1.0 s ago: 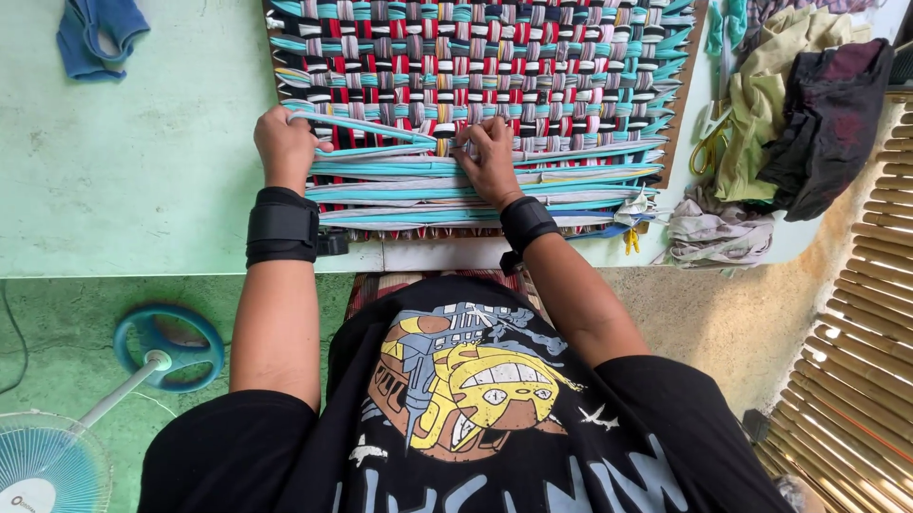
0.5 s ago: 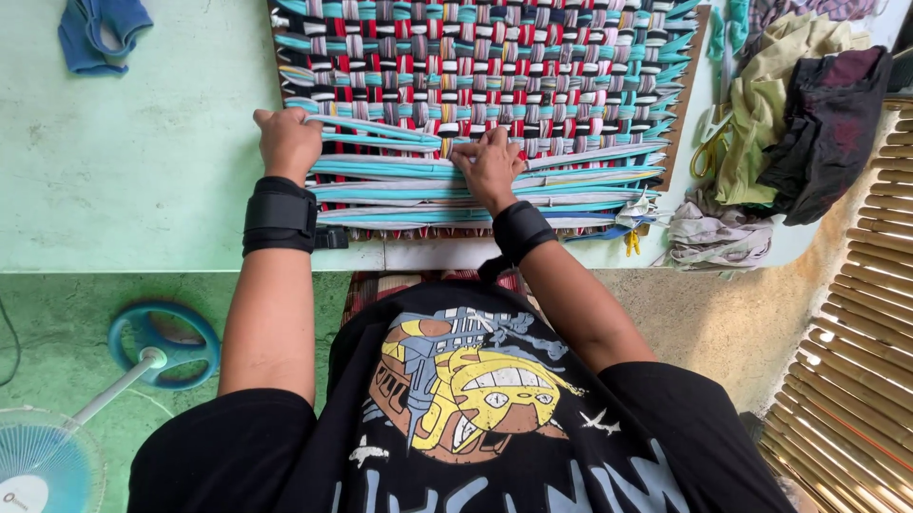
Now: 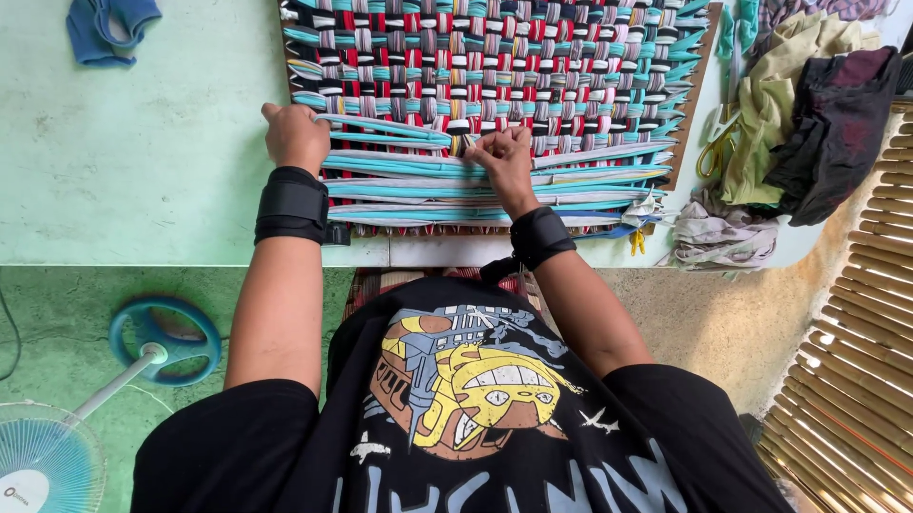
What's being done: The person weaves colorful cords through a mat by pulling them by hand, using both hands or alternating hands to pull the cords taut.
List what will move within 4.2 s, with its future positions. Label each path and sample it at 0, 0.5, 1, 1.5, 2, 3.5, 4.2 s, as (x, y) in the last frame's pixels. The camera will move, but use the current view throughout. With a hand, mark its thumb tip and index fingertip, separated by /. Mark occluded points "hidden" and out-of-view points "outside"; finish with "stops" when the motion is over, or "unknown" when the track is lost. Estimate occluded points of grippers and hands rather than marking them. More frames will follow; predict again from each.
turquoise and gray fabric cord bunch: (382, 131) (381, 129) (377, 135) (416, 99) (469, 114) (431, 150) (380, 135)
left hand: (324, 124)/(314, 129) (316, 120)/(307, 127) (320, 126)/(307, 125) (392, 101)/(397, 111) (413, 143)/(408, 148) (423, 160)/(418, 154) (347, 116)/(345, 120)
right hand: (466, 153)/(475, 153) (472, 155)/(497, 140) (469, 138)/(485, 122) (426, 101)/(425, 119) (479, 122)/(474, 121) (440, 150)/(441, 161) (447, 147)/(447, 135)

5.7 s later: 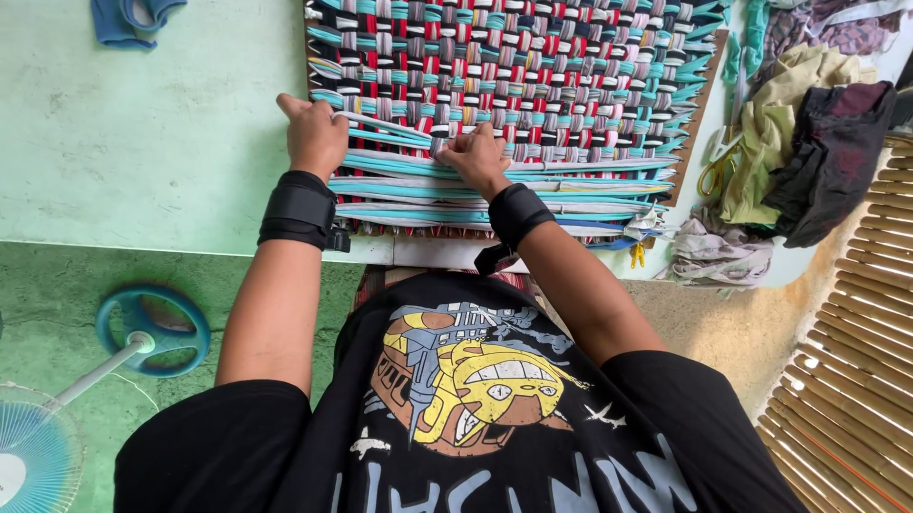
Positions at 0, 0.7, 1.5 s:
right hand: (438, 157)/(449, 160) (444, 160)/(445, 154) (466, 148)/(476, 150)

